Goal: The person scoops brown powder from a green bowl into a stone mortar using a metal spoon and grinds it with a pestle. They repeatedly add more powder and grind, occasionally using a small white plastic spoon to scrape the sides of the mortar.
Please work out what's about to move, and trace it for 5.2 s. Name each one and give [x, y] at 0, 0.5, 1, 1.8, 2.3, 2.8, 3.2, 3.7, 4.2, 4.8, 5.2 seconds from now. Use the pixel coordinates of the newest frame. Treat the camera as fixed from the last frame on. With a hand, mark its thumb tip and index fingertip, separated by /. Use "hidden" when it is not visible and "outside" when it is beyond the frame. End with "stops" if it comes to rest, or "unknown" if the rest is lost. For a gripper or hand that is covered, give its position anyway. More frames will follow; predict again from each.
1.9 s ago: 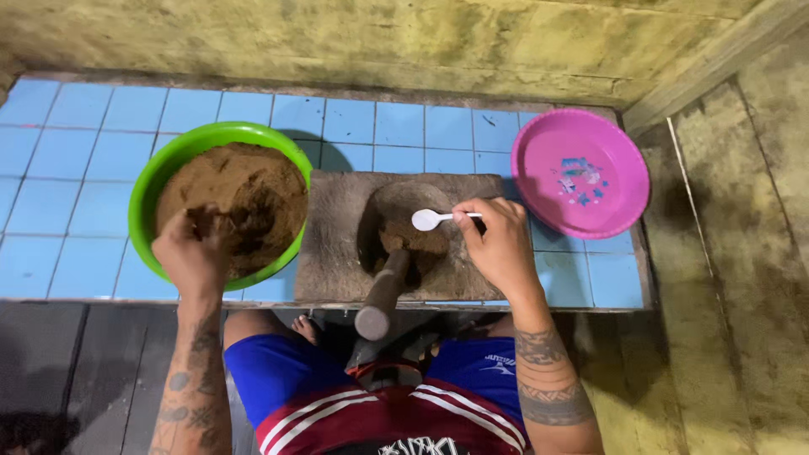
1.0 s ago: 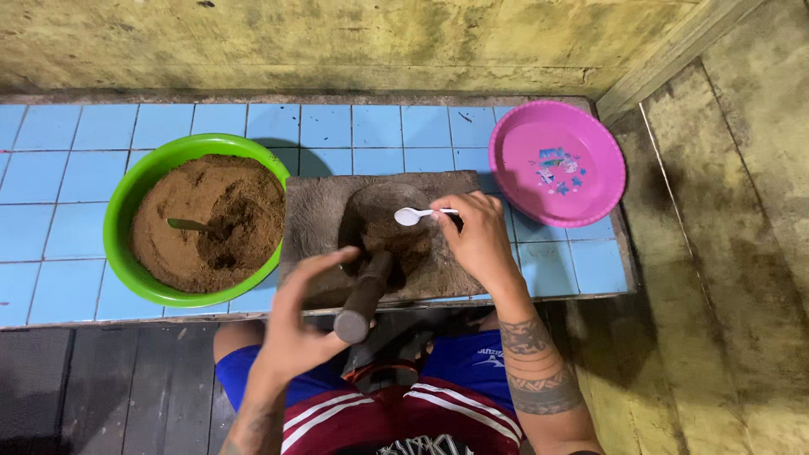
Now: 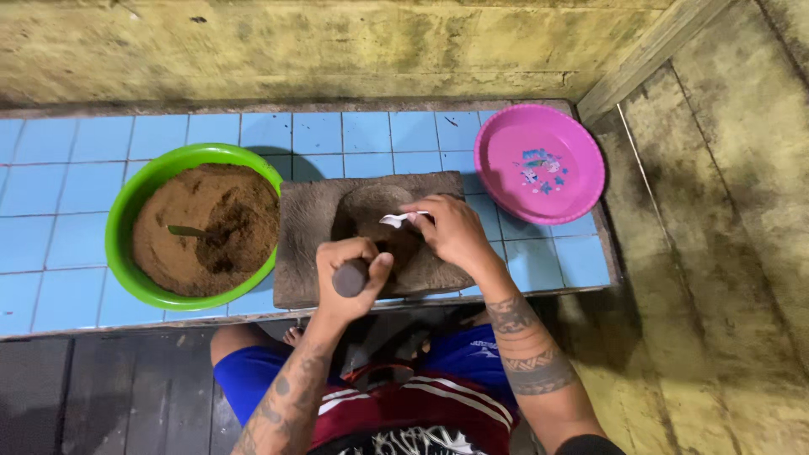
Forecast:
dark wooden pestle: [358, 267] [347, 284] [349, 289] [333, 283] [329, 288] [349, 292] [328, 289] [340, 305] [346, 305] [342, 285] [345, 286]
small white plastic spoon: [404, 217] [398, 222] [395, 224] [397, 224] [398, 227] [390, 232] [417, 233] [402, 211] [397, 225] [405, 216] [396, 230]
left hand: [387, 253]/[367, 283] [374, 260]/[362, 303] [374, 259]/[361, 303] [355, 254]/[342, 297] [351, 262]/[340, 304] [372, 275]/[358, 312] [348, 261]/[332, 303] [367, 285]/[341, 312] [373, 300]/[360, 334] [365, 261]/[352, 292] [370, 263]/[362, 295]
right hand: [410, 218]/[404, 214] [401, 217]/[399, 225] [400, 222]/[398, 222] [398, 220]/[400, 230] [395, 222]/[405, 229] [400, 228]/[396, 231] [414, 211]/[428, 220] [404, 215]/[404, 216] [403, 219]/[398, 224] [410, 214]/[406, 219] [400, 236]/[403, 240]

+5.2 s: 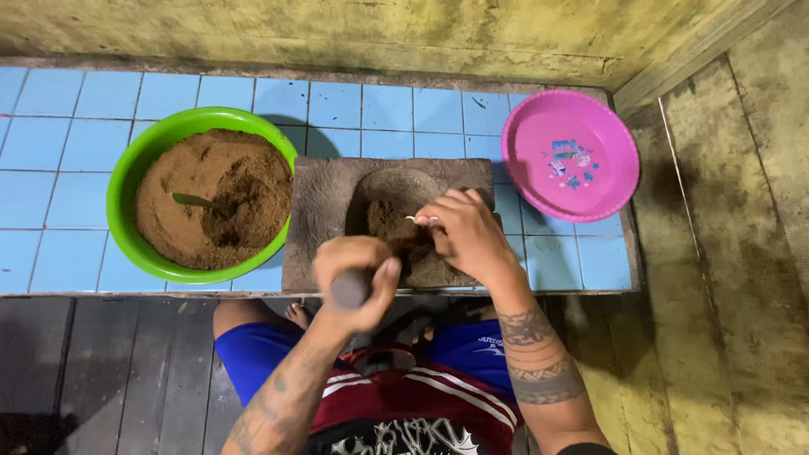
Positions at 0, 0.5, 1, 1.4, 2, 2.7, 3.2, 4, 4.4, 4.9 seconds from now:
dark wooden pestle: [360, 274] [372, 259] [373, 260] [364, 269] [355, 259] [355, 296] [366, 294] [352, 291] [375, 268] [383, 284]
small white plastic spoon: [418, 219] [413, 220] [414, 208] [416, 208] [418, 206] [445, 211] [421, 218] [425, 197] [416, 215] [418, 217]
left hand: [395, 256]/[382, 289] [405, 238]/[385, 270] [404, 247]/[384, 275] [394, 255]/[373, 290] [388, 240]/[376, 272] [401, 274]/[370, 316] [394, 293]/[371, 333] [387, 286]/[356, 314] [406, 254]/[389, 285] [418, 272]/[393, 310]
right hand: [422, 225]/[425, 229] [431, 224]/[417, 221] [441, 224]/[421, 214] [430, 214]/[421, 216] [435, 222]/[424, 214] [448, 201]/[453, 213] [419, 214]/[424, 217] [439, 201]/[441, 199] [421, 222]/[416, 210] [418, 218]/[418, 219]

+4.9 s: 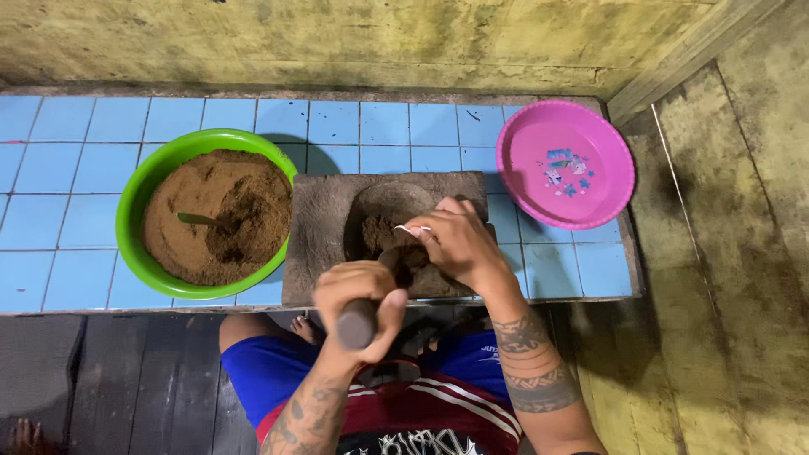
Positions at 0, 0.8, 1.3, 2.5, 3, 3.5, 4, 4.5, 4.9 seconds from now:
dark wooden pestle: [370, 296] [358, 300] [364, 303] [364, 295] [366, 252] [351, 275] [348, 285] [344, 286] [350, 265]
left hand: [403, 283]/[382, 320] [393, 294]/[368, 333] [401, 306]/[364, 331] [401, 279]/[380, 309] [389, 240]/[375, 268] [378, 255]/[372, 284] [376, 271]/[360, 303] [375, 277]/[363, 310] [380, 246]/[369, 276]
right hand: [410, 230]/[410, 231] [411, 237]/[410, 239] [410, 234]/[405, 236] [420, 220]/[418, 218] [418, 234]/[410, 229] [419, 236]/[418, 237] [426, 247]/[407, 235] [418, 240]/[414, 240] [430, 226]/[421, 224]

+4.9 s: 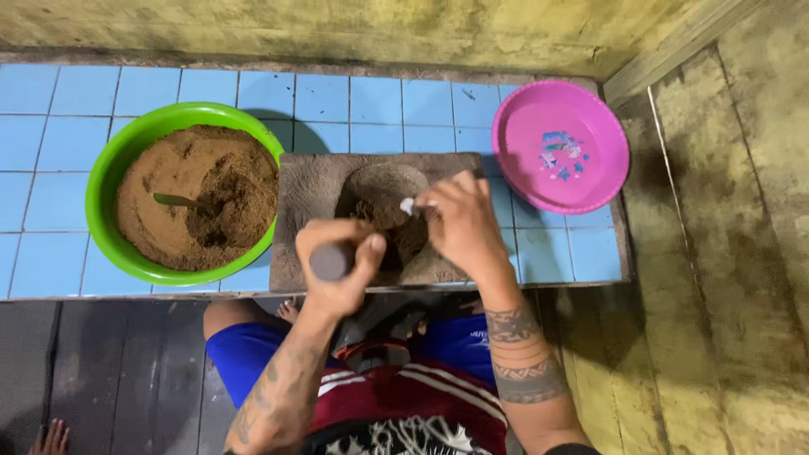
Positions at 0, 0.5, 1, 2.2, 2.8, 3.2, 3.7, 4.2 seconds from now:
dark wooden pestle: [345, 254] [352, 273] [362, 287] [380, 279] [358, 274] [349, 279] [351, 263] [364, 285]
small white plastic spoon: [415, 205] [401, 212] [409, 217] [394, 214] [409, 209] [423, 197] [426, 190] [433, 215]
left hand: [378, 234]/[366, 265] [389, 258]/[371, 291] [396, 275]/[378, 310] [421, 273]/[395, 295] [388, 252]/[370, 287] [387, 261]/[366, 292] [386, 247]/[368, 278] [398, 265]/[375, 300]
right hand: [428, 211]/[418, 209] [417, 229]/[407, 222] [416, 225]/[410, 224] [412, 219]/[396, 219] [420, 216]/[409, 214] [428, 201]/[423, 201] [435, 192]/[427, 193] [442, 210]/[433, 211]

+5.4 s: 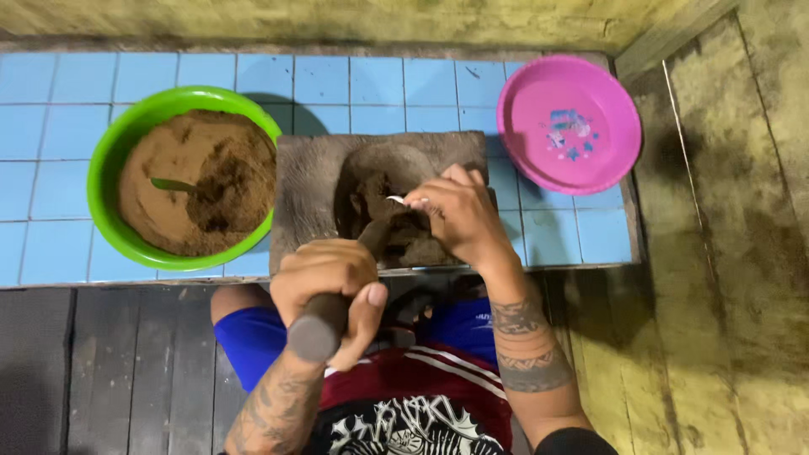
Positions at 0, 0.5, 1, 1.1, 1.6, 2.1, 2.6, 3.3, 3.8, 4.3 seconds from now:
dark wooden pestle: [348, 276] [350, 285] [355, 278] [360, 269] [356, 268] [358, 250] [337, 285] [358, 238] [373, 205] [366, 225]
small white plastic spoon: [404, 201] [403, 211] [406, 201] [410, 191] [397, 184] [409, 180] [412, 204] [414, 194] [410, 209] [408, 214]
left hand: [384, 277]/[354, 317] [385, 294]/[348, 322] [397, 298]/[364, 332] [395, 265]/[376, 296] [393, 250]/[372, 280] [395, 236]/[373, 267] [377, 258]/[358, 296] [387, 220]/[383, 247] [409, 204]/[395, 221] [393, 214]/[385, 238]
right hand: [415, 200]/[409, 209] [420, 216]/[403, 217] [410, 198]/[414, 204] [423, 192]/[415, 198] [416, 197]/[405, 194] [424, 188]/[412, 186] [423, 197]/[419, 206] [426, 194]/[419, 192] [425, 204]/[418, 192] [428, 203]/[417, 194]

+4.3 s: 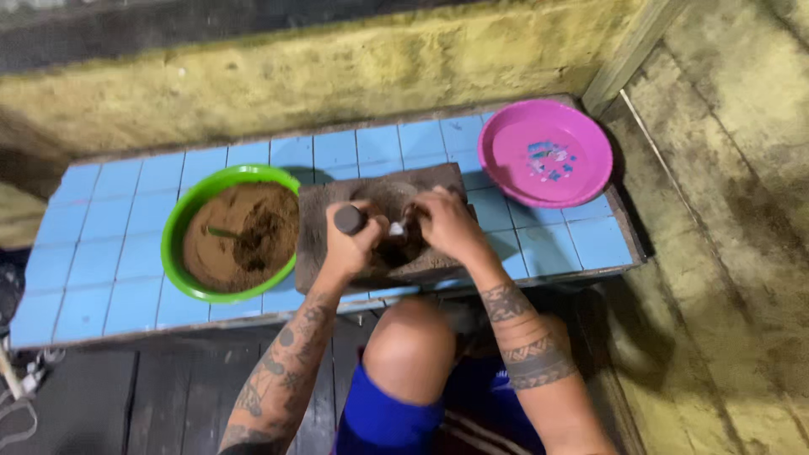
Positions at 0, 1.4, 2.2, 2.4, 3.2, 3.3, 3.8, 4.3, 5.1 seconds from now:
dark wooden pestle: [362, 229] [382, 233] [336, 242] [341, 242] [340, 236] [339, 235] [324, 223] [319, 218] [330, 216]
small white plastic spoon: [401, 226] [414, 201] [397, 205] [393, 206] [405, 185] [404, 195] [410, 201] [405, 203] [409, 193]
left hand: [381, 218]/[377, 237] [396, 231]/[391, 244] [357, 223]/[354, 246] [363, 223]/[356, 248] [352, 220]/[348, 247] [354, 220]/[349, 246] [331, 215]/[326, 236] [336, 209]/[325, 234] [336, 202]/[339, 217]
right hand: [415, 215]/[406, 209] [404, 201]/[398, 199] [405, 199]/[398, 201] [396, 198]/[393, 201] [417, 177]/[417, 179] [420, 184]/[419, 184] [424, 199]/[420, 199] [424, 201]/[419, 200] [422, 190]/[419, 192]

